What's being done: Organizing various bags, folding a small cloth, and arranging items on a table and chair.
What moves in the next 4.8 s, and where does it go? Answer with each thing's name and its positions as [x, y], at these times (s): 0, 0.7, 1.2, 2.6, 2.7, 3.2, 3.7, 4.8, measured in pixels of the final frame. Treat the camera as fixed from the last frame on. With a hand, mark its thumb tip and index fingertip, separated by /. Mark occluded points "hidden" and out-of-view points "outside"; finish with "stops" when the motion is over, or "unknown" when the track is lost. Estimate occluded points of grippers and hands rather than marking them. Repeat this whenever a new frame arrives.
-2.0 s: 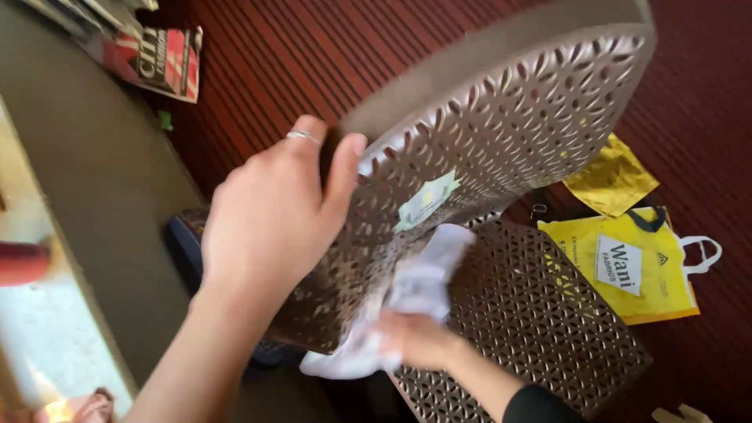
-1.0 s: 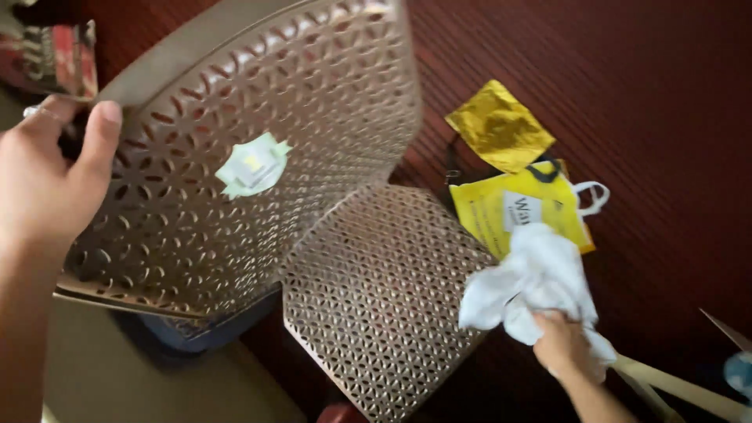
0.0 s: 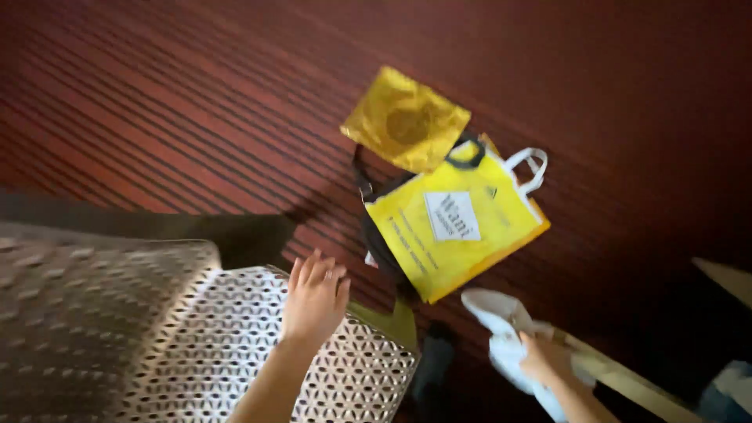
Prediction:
white cloth: [517, 347] [516, 311] stops
yellow Wani Fabrics bag: [456, 219] [456, 219] [451, 211] [280, 366] [280, 368] [276, 361] stops
left hand: [343, 289]/[341, 276] [346, 274]/[349, 273] [351, 265]/[349, 269] outside outside [191, 419]/[162, 414] [314, 261]/[296, 236] [298, 269]/[306, 252]
right hand: [530, 362]/[521, 347] [455, 292]/[453, 274] [449, 235]/[457, 244] [310, 419]/outside [310, 410]/[329, 409] [408, 349]/[404, 370] [454, 283]/[453, 283] [444, 268]/[443, 265]

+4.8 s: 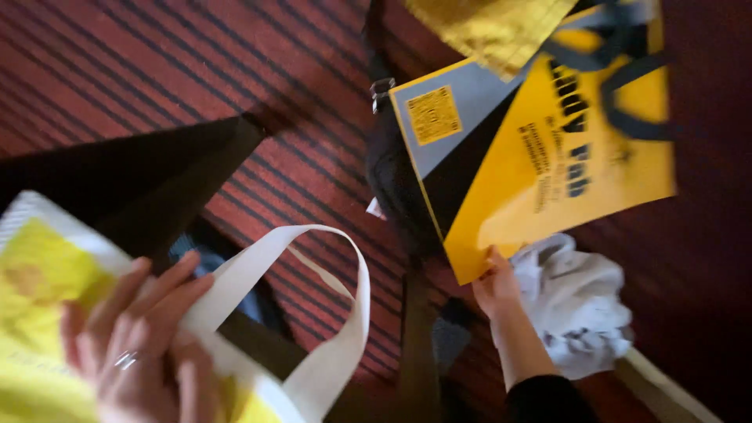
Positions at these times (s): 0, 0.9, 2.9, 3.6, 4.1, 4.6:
orange Lady Fab bag: [529, 141] outside [228, 329] stops
small black backpack: [397, 176] [397, 176] [397, 176] [475, 157] [493, 151] hidden
pink and white checked packet: hidden hidden [509, 302] [470, 251] [425, 233] hidden
left hand: [178, 340]/[210, 284] outside outside unknown
right hand: [490, 249]/[488, 243] outside [543, 346]/[535, 318] [476, 212]/[501, 242] [538, 189]/[548, 220] unknown

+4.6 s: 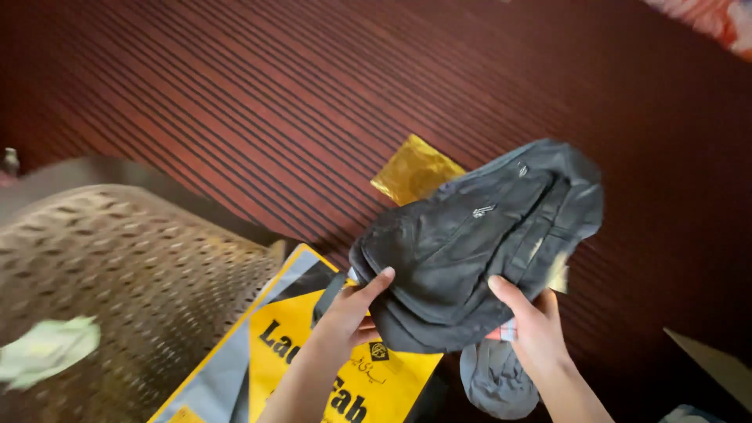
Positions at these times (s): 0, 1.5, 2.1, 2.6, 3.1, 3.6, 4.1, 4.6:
small black backpack: [476, 249] outside [276, 416] outside outside [292, 396] outside outside
pink and white checked packet: [499, 334] hidden hidden [270, 412] [270, 412] hidden hidden hidden
left hand: [392, 269]/[381, 284] outside outside unknown
right hand: [494, 279]/[499, 266] [384, 382]/[414, 338] outside/[311, 399] unknown

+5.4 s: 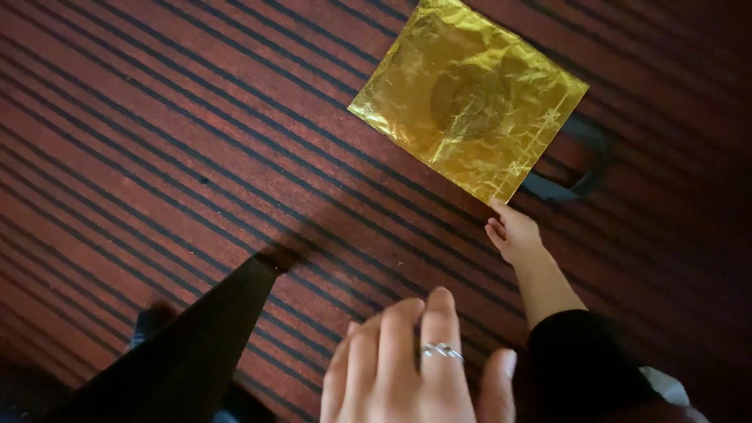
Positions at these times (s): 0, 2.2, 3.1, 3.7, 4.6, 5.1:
shiny gold bag: [468, 100] outside outside outside stops
left hand: [508, 342]/[441, 296] outside outside outside outside unknown
right hand: [497, 201]/[500, 211] outside outside outside outside unknown

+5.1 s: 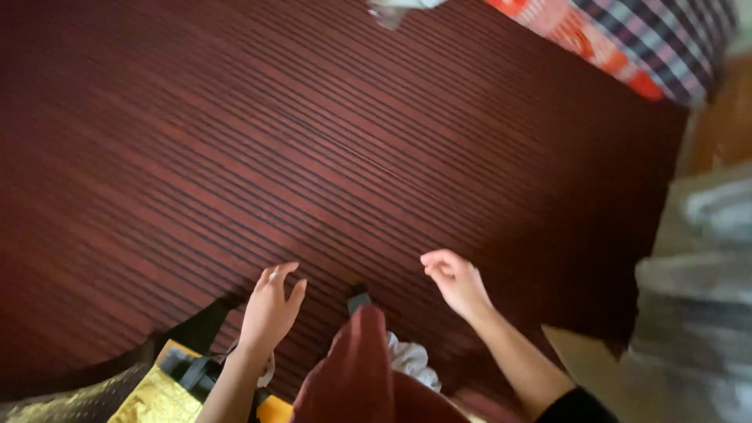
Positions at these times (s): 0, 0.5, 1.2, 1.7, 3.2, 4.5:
brown plastic chair: [76, 388] [76, 388] [76, 388] [76, 388] outside [52, 382]
left hand: [303, 282]/[295, 264] [275, 293]/[260, 284] [163, 379]/[154, 372] outside [47, 323]/[55, 313] [159, 308]/[178, 280]
right hand: [432, 268]/[423, 264] [347, 180]/[335, 177] [149, 196]/[134, 211] outside outside outside

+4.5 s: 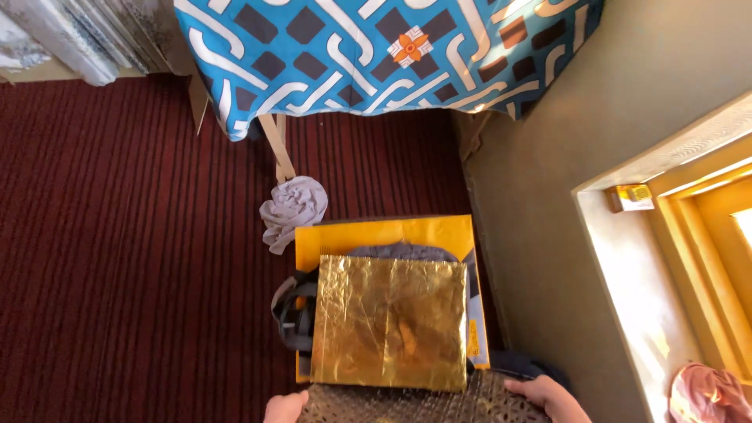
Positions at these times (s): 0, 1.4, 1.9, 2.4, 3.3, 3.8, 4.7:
brown plastic chair: [417, 399] [416, 288] [422, 260] [400, 246] stops
blue sweater: hidden hidden hidden [439, 318] [423, 318] [444, 336] [284, 385]
left hand: [304, 392]/[285, 406] [330, 245]/[312, 254] [344, 213]/[317, 228] [344, 292]/[344, 299] [405, 337]/[387, 332] [428, 367]/[430, 364] outside/[88, 414]
right hand: [503, 382]/[521, 396] [484, 227]/[503, 229] [504, 200]/[514, 209] [533, 344]/[527, 343] [436, 342]/[450, 345] [456, 352]/[445, 349] [290, 391]/[293, 390]

